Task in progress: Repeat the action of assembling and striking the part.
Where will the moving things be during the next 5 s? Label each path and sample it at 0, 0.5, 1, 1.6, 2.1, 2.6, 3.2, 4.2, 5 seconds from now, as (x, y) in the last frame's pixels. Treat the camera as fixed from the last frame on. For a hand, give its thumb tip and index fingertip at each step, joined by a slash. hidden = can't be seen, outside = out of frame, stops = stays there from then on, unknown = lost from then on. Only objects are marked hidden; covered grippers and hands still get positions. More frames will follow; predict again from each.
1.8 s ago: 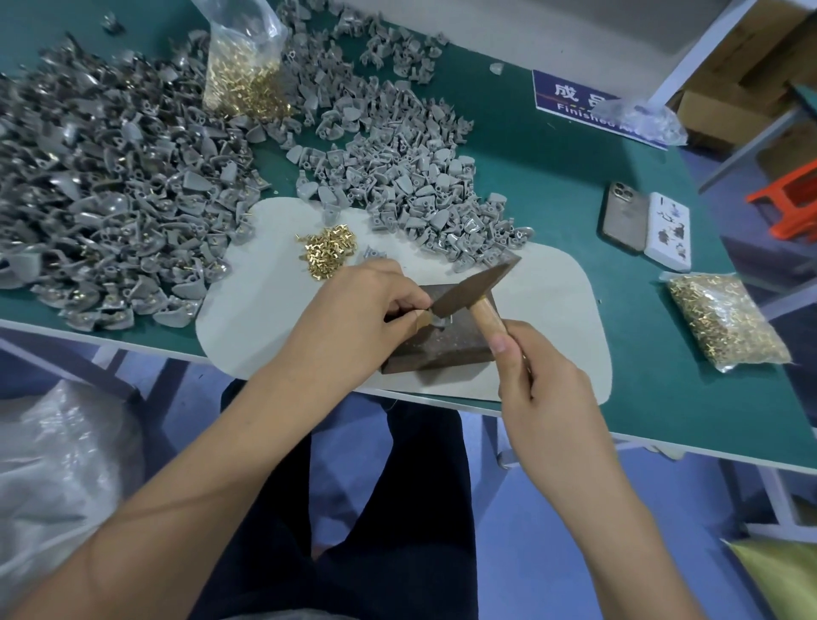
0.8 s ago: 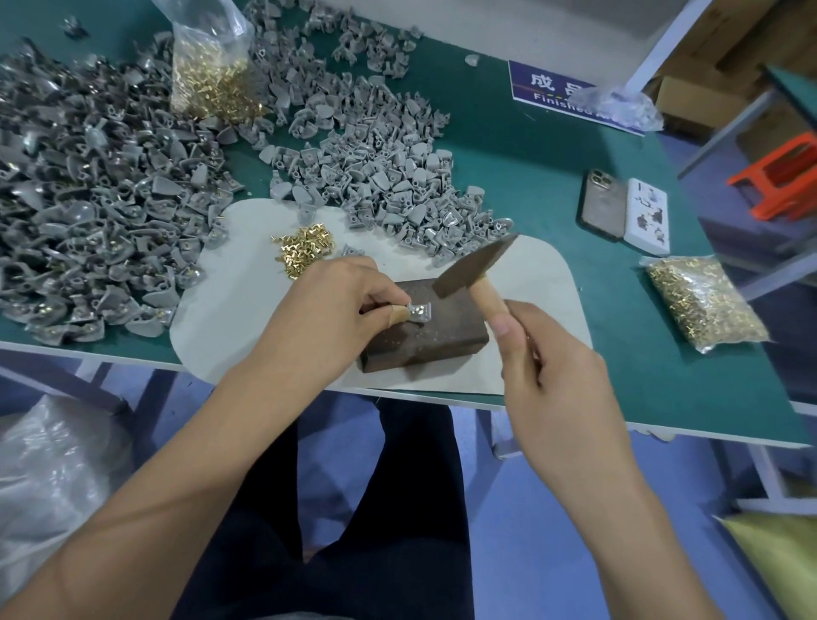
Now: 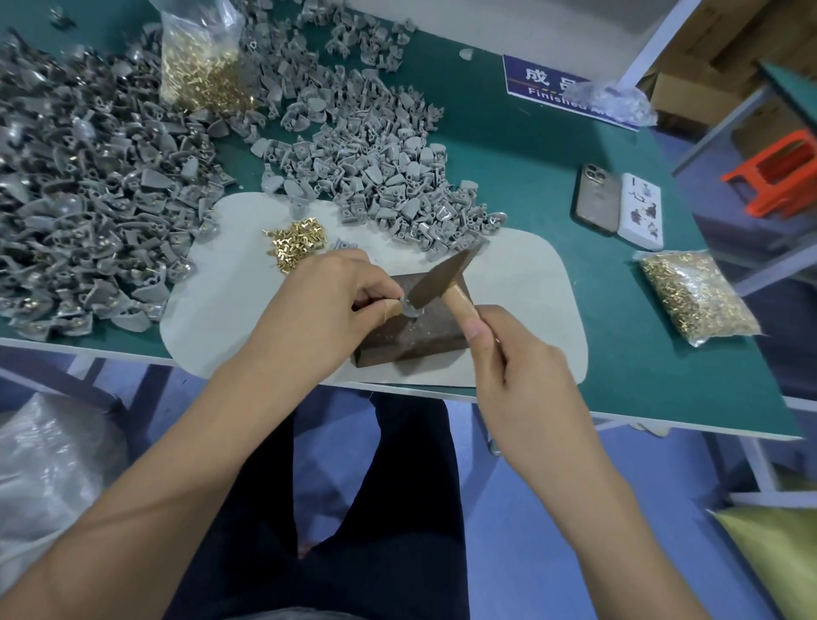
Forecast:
wooden-handled hammer: (456, 299) (483, 283) (458, 299) (455, 306) (451, 312) (505, 289) (495, 281) stops
small grey plastic part: (411, 308) (412, 307) (412, 309) (408, 310) (405, 308) (261, 248) (74, 240) hidden hidden
left hand: (395, 306)/(403, 298) (397, 305)/(405, 303) (398, 303)/(403, 298) (396, 303)/(401, 298) (395, 305)/(399, 297) (247, 254)/(244, 249) (107, 239)/(94, 225) (223, 293)/(224, 289) (350, 250)/(357, 239)
right hand: (482, 314)/(465, 329) (503, 313)/(477, 310) (486, 322)/(462, 310) (476, 329)/(456, 323) (477, 338)/(460, 316) (521, 322)/(516, 290) (356, 262)/(350, 253) (269, 216)/(283, 223) (437, 268)/(426, 274)

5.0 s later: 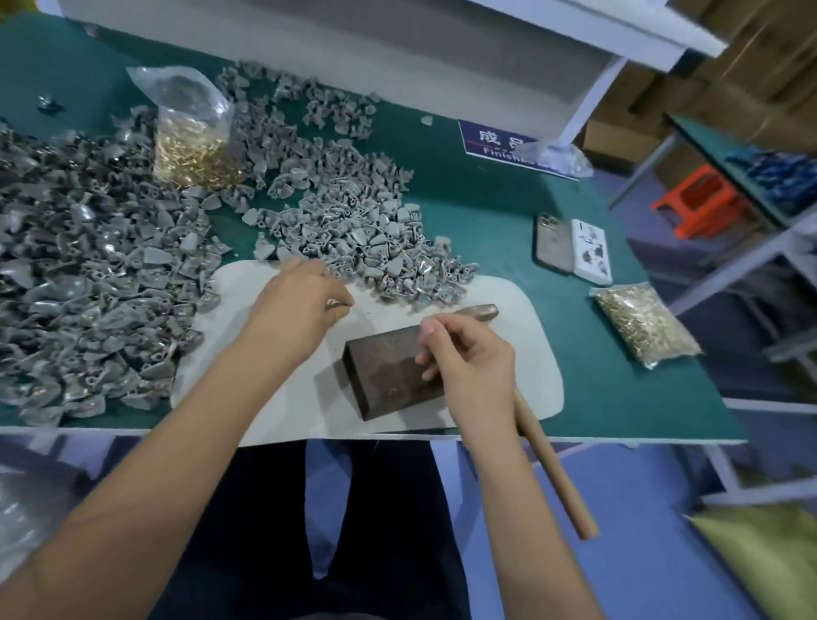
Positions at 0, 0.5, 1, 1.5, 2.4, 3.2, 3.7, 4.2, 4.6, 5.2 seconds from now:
wooden-handled hammer: (483, 317) (483, 317) (483, 317) (483, 317) (483, 317) (518, 325) (482, 349) (461, 358) stops
small grey plastic part: (334, 303) (423, 326) (417, 355) (408, 355) (407, 357) (414, 357) stops
left hand: (345, 308)/(350, 297) (427, 331)/(428, 329) (416, 341)/(395, 355) (401, 357)/(409, 353) (404, 361)/(409, 358) (404, 356)/(408, 357) (407, 351)/(408, 349) stops
right hand: (430, 324)/(421, 329) (452, 355)/(447, 344) (451, 356)/(443, 351) (420, 354)/(411, 351) (415, 350)/(406, 346) (532, 350)/(519, 358) (498, 369)/(478, 369) (484, 373)/(461, 357) (484, 369)/(464, 348) (485, 368)/(463, 357)

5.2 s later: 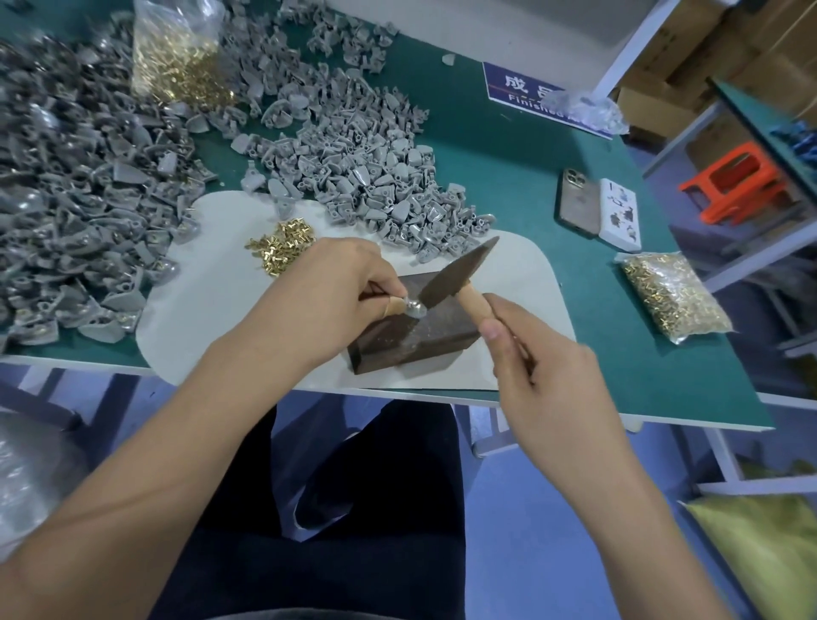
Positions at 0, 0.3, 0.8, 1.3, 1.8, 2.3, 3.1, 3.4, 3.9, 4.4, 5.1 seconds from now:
wooden-handled hammer: (471, 299) (472, 303) (491, 285) (501, 280) (467, 304) (465, 311) (520, 297) (517, 295) (511, 300) stops
pile of riveted grey parts: (89, 192) (89, 192) (89, 192) (89, 192) (89, 192) (89, 192) (89, 192) (89, 192) (89, 192) outside outside
left hand: (407, 301)/(408, 295) (405, 303)/(405, 297) (403, 301)/(406, 296) (402, 300)/(407, 296) (403, 301)/(406, 296) (402, 303)/(405, 298) (406, 301)/(406, 296) (388, 315)/(395, 313) outside outside (85, 211)/(62, 160)
right hand: (496, 319)/(471, 307) (492, 326)/(472, 308) (504, 319)/(484, 292) (518, 316)/(493, 293) (492, 328)/(472, 303) (482, 338)/(463, 311) (535, 337)/(532, 294) (514, 340)/(507, 300) (212, 280)/(195, 257) outside/(38, 212) (155, 208)/(164, 195)

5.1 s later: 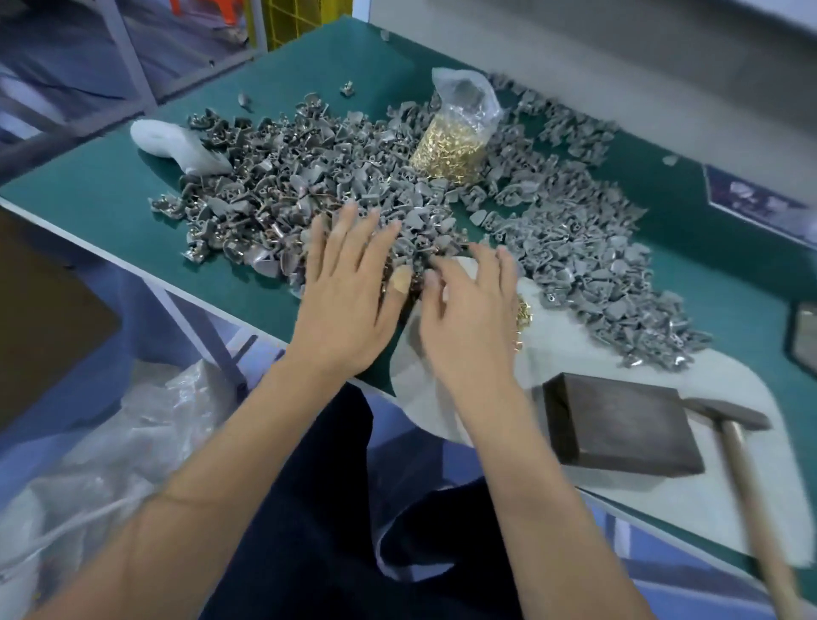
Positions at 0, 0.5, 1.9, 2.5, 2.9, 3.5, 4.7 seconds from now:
left hand: (398, 267)/(388, 224) (487, 327)/(494, 316) (513, 333)/(512, 324) (532, 231)/(498, 215) (534, 204)/(477, 175) (527, 205)/(480, 188) (451, 187)/(459, 189)
right hand: (438, 272)/(436, 259) (524, 334)/(535, 344) (553, 310)/(553, 331) (556, 283)/(549, 304) (534, 272)/(533, 290) (537, 268)/(533, 289) (539, 265)/(538, 288)

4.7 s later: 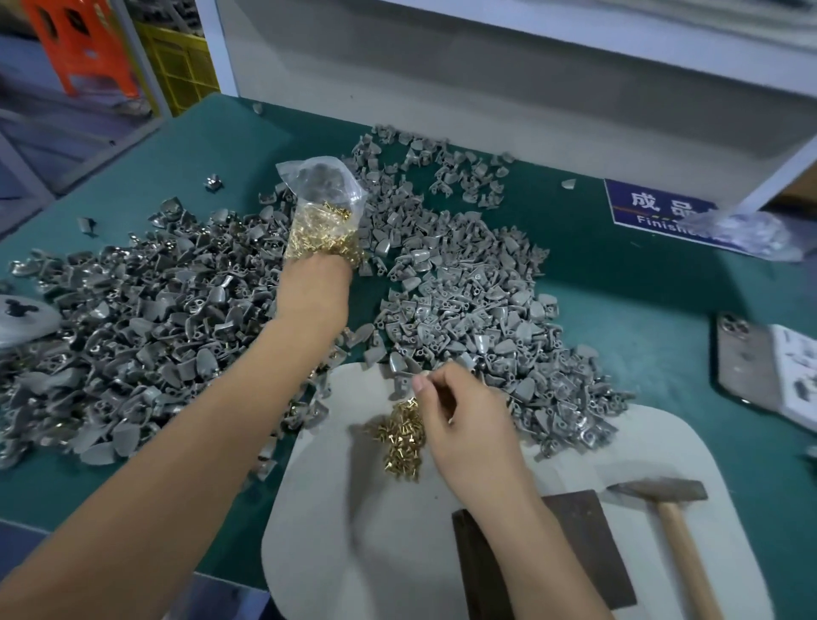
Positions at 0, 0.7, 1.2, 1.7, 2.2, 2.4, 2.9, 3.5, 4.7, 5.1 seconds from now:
dark metal anvil block: (562, 556) (562, 556) (562, 556) (562, 556) (562, 556) (562, 556) (562, 556) (562, 556) (521, 536) (543, 538)
small grey plastic part: hidden hidden hidden hidden hidden hidden hidden hidden (542, 608) (525, 516)
pile of light grey plastic parts: (472, 304) (472, 304) (472, 304) (476, 301) (494, 296) (501, 297) (485, 320) stops
left hand: (326, 282)/(339, 279) (310, 285)/(310, 267) (398, 282)/(381, 264) (423, 268)/(394, 236) (461, 308)/(455, 274) (475, 346)/(485, 306) (357, 368)/(366, 311) (324, 314)/(334, 295) (527, 598)/(552, 587) (513, 513)/(528, 493)
right hand: (417, 379)/(423, 402) (416, 379)/(419, 400) (414, 379)/(419, 402) (420, 377)/(423, 398) (498, 348)/(486, 371) (489, 348)/(477, 372) (452, 358)/(455, 380) (435, 364)/(438, 384) (576, 529)/(569, 525) (596, 502)/(595, 489)

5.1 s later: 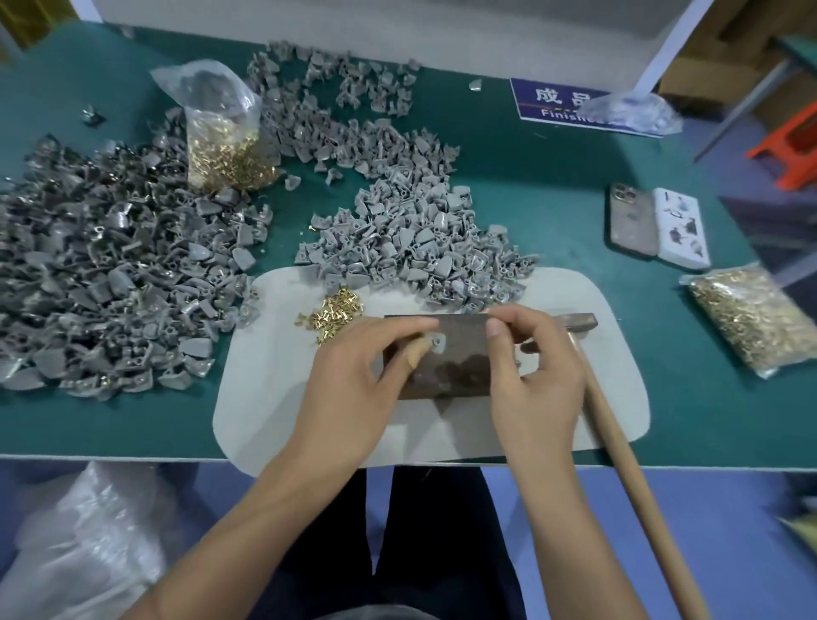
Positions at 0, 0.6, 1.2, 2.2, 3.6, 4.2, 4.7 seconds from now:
wooden-handled hammer: (577, 353) (577, 353) (577, 353) (577, 353) (503, 333) (495, 339) (536, 317)
dark metal anvil block: (453, 358) (444, 384) stops
left hand: (426, 343)/(435, 322) (432, 351)/(432, 345) stops
right hand: (495, 325)/(492, 313) (450, 349)/(438, 350) (443, 341)/(433, 342) (451, 350)/(436, 352) (518, 368)/(499, 365) (517, 365)/(502, 369) (534, 365)/(510, 346)

